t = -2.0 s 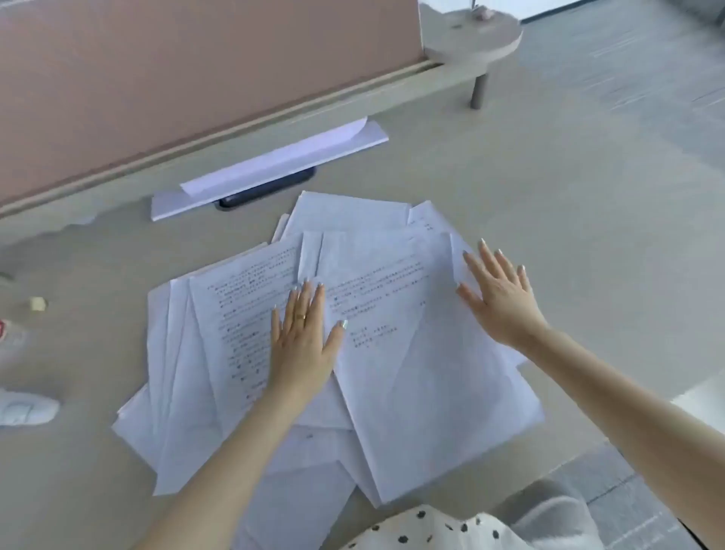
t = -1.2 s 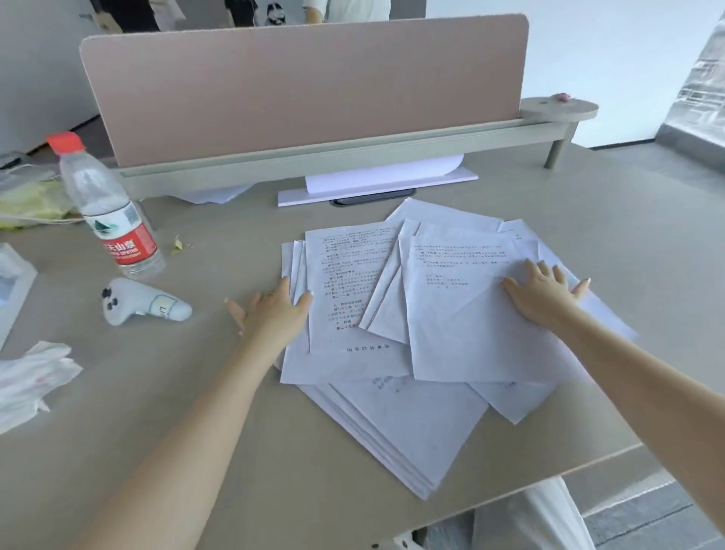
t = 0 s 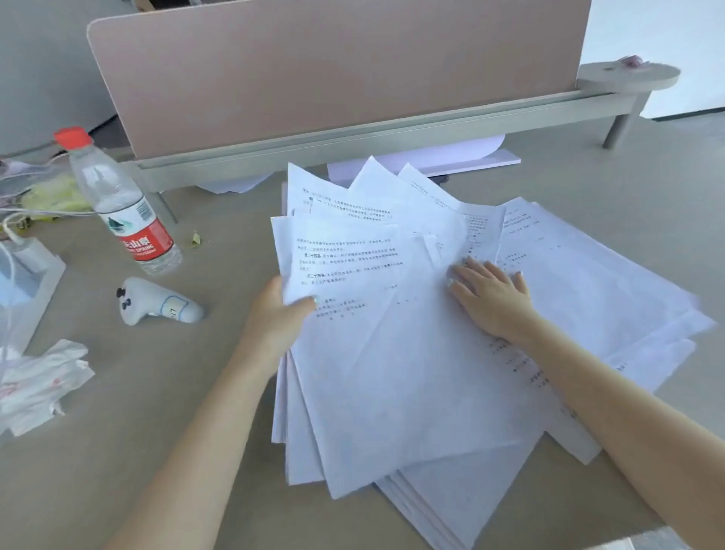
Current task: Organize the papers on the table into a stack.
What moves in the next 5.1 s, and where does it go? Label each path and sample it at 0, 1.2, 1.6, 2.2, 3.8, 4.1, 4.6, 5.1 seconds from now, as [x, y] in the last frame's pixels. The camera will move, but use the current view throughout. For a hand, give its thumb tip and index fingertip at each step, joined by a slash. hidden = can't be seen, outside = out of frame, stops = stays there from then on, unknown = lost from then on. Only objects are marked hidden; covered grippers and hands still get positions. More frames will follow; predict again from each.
stack of white printed papers: [431, 335] [488, 345] [532, 334] [566, 331] [435, 307] [547, 351] [617, 357] [619, 358]
left hand: [314, 296]/[312, 273] [373, 299]/[341, 264] [427, 275]/[390, 257] [460, 233]/[452, 261] [326, 250]/[329, 246] [457, 261]/[462, 249] [496, 258]/[494, 264] [552, 302]/[561, 313]
right hand: [454, 280]/[450, 269] [511, 308]/[524, 279] [557, 300]/[569, 278] [616, 307]/[632, 282] [601, 282]/[590, 284] outside outside outside

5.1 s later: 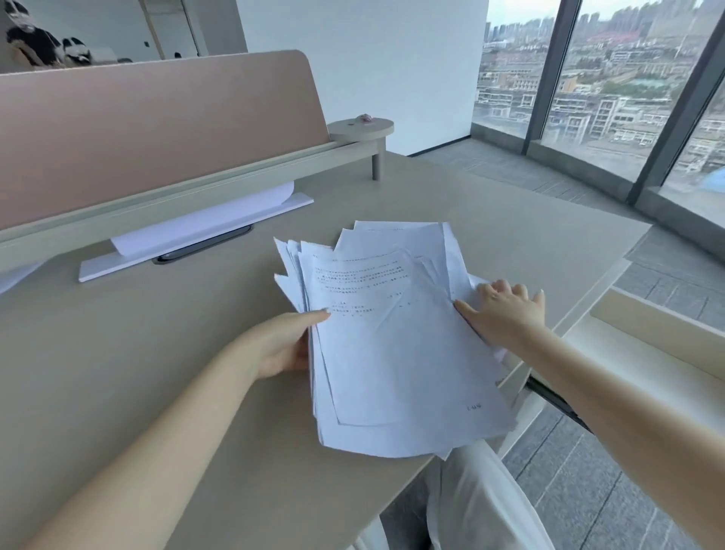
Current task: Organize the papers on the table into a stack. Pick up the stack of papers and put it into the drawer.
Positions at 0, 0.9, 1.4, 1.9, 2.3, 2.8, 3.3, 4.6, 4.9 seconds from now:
stack of white printed papers: [397, 340] [385, 289] [395, 114] [411, 176] [424, 211] [455, 261] [447, 320] [471, 100] [459, 182]
left hand: [331, 315]/[344, 321] [331, 281]/[333, 274] [319, 145]/[317, 132] [307, 130]/[332, 142] [304, 166]/[317, 160] [321, 266]/[321, 275] [306, 309]/[312, 314] [401, 81]/[396, 56] [399, 143]/[396, 121]
right hand: [458, 301]/[480, 295] [466, 221]/[449, 240] [471, 95]/[482, 69] [470, 143]/[469, 134] [472, 163]/[465, 160] [498, 180]/[491, 185] [496, 273]/[493, 272] [534, 43]/[532, 43] [498, 147]/[499, 143]

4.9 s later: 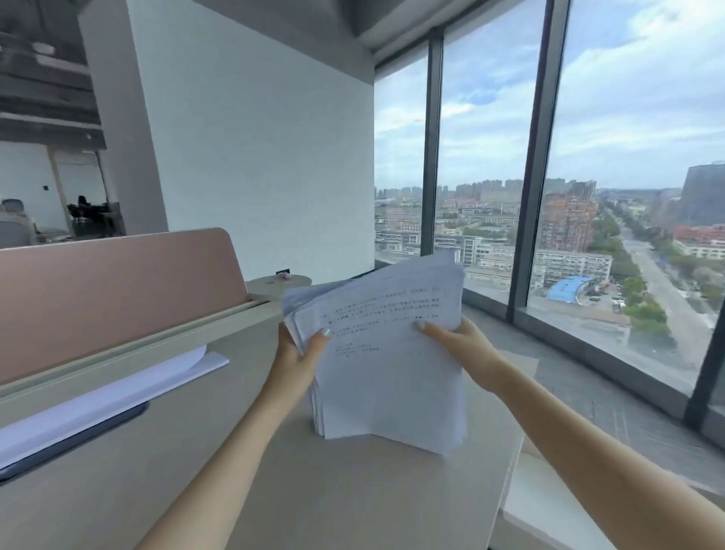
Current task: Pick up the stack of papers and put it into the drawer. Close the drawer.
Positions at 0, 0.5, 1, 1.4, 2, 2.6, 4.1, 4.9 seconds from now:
stack of white printed papers: [385, 357] [393, 360] [384, 341] [383, 341] [391, 332] [482, 447] [625, 490] [624, 510]
beige desk drawer: [572, 510] [572, 510] [572, 510] [572, 510] [572, 510] [572, 510] [572, 510] [684, 500]
left hand: [325, 325]/[320, 304] [317, 329]/[324, 334] [310, 287]/[322, 288] [313, 271]/[328, 261] [323, 328]/[338, 322] [411, 432]/[425, 429] outside outside/[617, 513]
right hand: [414, 325]/[413, 318] [432, 331]/[423, 321] [433, 293]/[423, 286] [421, 301]/[416, 297] [438, 326]/[424, 324] [569, 408]/[526, 424] [689, 549]/[677, 542] outside

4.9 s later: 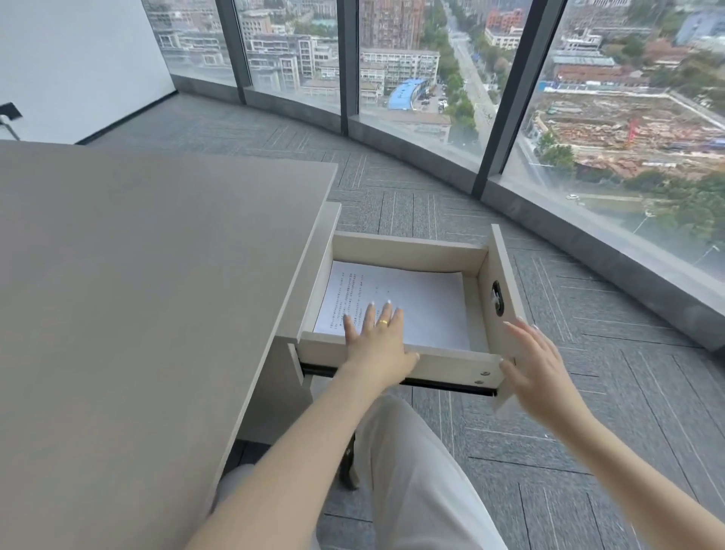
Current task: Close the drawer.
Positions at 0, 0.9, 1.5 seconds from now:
beige desk drawer: [408, 312] [356, 374] [316, 332]
left hand: [414, 347]/[399, 299] [246, 341]/[243, 301] [248, 342]/[244, 304]
right hand: [500, 362]/[503, 323] [474, 387]/[459, 353] [378, 375]/[355, 340]

